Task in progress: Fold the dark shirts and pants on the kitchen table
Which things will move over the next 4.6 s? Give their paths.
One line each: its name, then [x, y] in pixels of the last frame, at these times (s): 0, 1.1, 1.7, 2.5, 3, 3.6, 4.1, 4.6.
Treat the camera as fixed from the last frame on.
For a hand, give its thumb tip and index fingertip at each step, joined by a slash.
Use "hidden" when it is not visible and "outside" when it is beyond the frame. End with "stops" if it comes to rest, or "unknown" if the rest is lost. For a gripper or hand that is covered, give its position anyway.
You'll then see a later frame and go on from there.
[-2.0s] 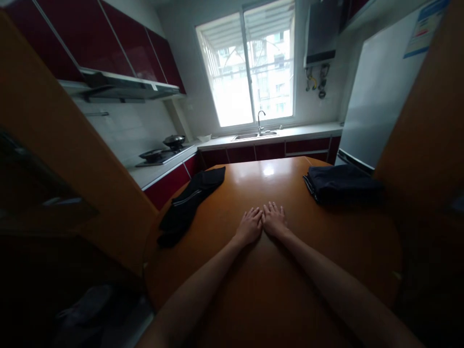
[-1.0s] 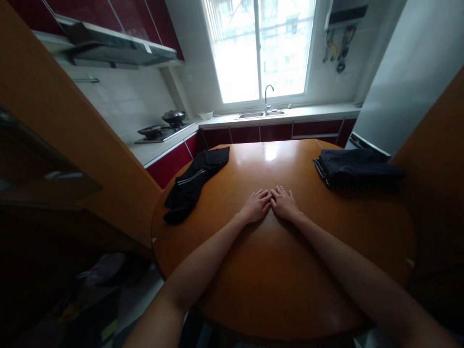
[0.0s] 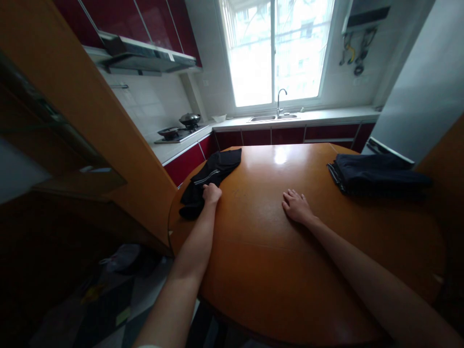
black polo shirt with striped cuff: [207, 178] [218, 179] [219, 179] [224, 186] [236, 188] [260, 192] [263, 196] [263, 196]
left hand: [216, 190]/[213, 188] [231, 187]/[228, 180] [228, 185]/[224, 188] [265, 193]/[266, 185] [293, 221]/[295, 211] [248, 179]/[252, 179] [234, 188]/[230, 183] [229, 189]/[225, 185]

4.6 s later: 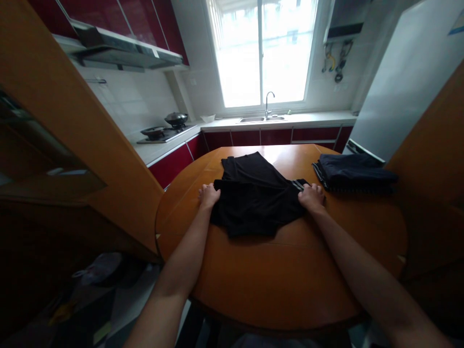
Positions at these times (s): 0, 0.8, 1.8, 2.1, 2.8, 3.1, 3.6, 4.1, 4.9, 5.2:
black polo shirt with striped cuff: [254, 195] [243, 189] [228, 186] [227, 186] [236, 189] [239, 189] [254, 184] [259, 184] [234, 192] [226, 197]
left hand: [220, 189]/[215, 185] [262, 198]/[264, 188] [239, 194]/[238, 192] [250, 196]/[248, 187] [232, 176]/[235, 169] [228, 180]/[234, 176] [250, 215]/[259, 195] [250, 217]/[260, 205] unknown
right hand: [301, 192]/[304, 188] [257, 218]/[252, 212] [247, 230]/[241, 215] [246, 234]/[239, 218] [246, 216]/[247, 200] [262, 200]/[258, 200] [291, 181]/[289, 183] [299, 179]/[297, 181] [266, 201]/[259, 200] [256, 215]/[251, 216]

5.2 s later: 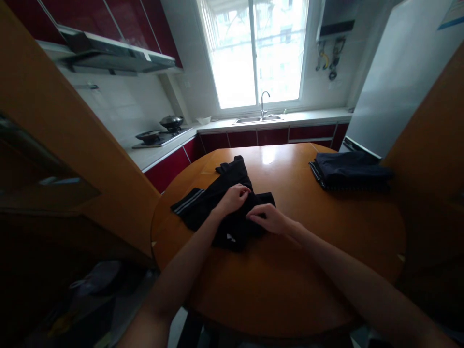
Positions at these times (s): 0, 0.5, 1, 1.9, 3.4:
black polo shirt with striped cuff: [221, 201] [226, 203] [247, 202] [246, 235] [252, 241]
left hand: [245, 192]/[249, 193] [251, 198]/[255, 198] [241, 200]/[240, 197] [227, 192]/[228, 188] [255, 182]/[252, 180]
right hand: [252, 218]/[247, 220] [267, 198]/[265, 194] [305, 185]/[303, 186] [284, 209]/[288, 214] [273, 205]/[272, 204]

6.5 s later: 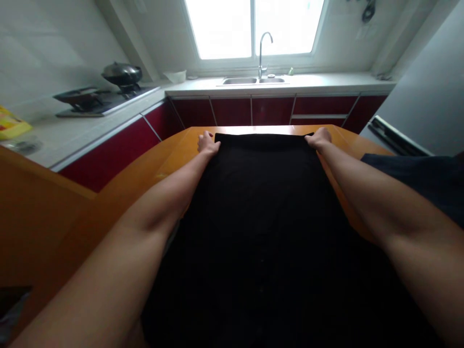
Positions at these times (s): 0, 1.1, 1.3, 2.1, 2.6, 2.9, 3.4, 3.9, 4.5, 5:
black polo shirt with striped cuff: [262, 237] [274, 290] outside [273, 283] [269, 277] stops
left hand: [219, 141]/[213, 135] outside outside [124, 296]/[124, 288] [219, 282]/[227, 249] [222, 236]/[207, 214] [249, 198]/[245, 183] [256, 174]/[255, 163] [238, 156]/[233, 149] [271, 256]/[273, 224]
right hand: [304, 137]/[314, 134] outside outside [425, 274]/[421, 252] [352, 283]/[345, 253] [301, 245]/[303, 219] [270, 197]/[273, 181] [262, 170]/[263, 160] [281, 156]/[285, 148] [265, 216]/[263, 195]

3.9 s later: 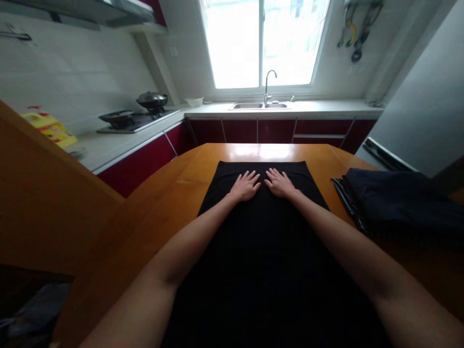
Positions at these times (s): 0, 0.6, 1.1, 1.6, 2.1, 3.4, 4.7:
black polo shirt with striped cuff: [265, 266] [265, 266] [265, 266] [265, 266] [265, 266] [279, 264] [281, 265]
left hand: [260, 184]/[260, 175] [245, 169]/[241, 163] [270, 247]/[273, 224] [260, 336]/[264, 288] outside [202, 231]/[206, 217] outside/[210, 302]
right hand: [265, 181]/[266, 173] [282, 170]/[286, 164] [266, 217]/[266, 201] [286, 288]/[279, 254] outside/[282, 335] [219, 265]/[222, 241] [222, 274]/[214, 270]

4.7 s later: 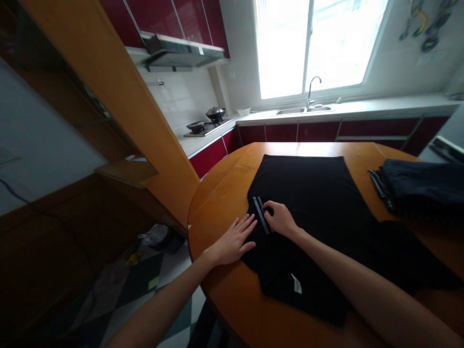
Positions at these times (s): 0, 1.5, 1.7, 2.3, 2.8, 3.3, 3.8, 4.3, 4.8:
left hand: [255, 244]/[259, 221] [254, 188]/[256, 193] [256, 196]/[257, 192] [254, 192]/[255, 191] [257, 232]/[261, 221] [234, 244]/[250, 231] [234, 244]/[240, 246] [262, 209]/[264, 201] [244, 196]/[249, 193]
right hand: [267, 211]/[262, 208] [273, 205]/[269, 204] [260, 213]/[257, 213] [249, 232]/[239, 230] [272, 204]/[265, 199] [264, 213]/[260, 209] stops

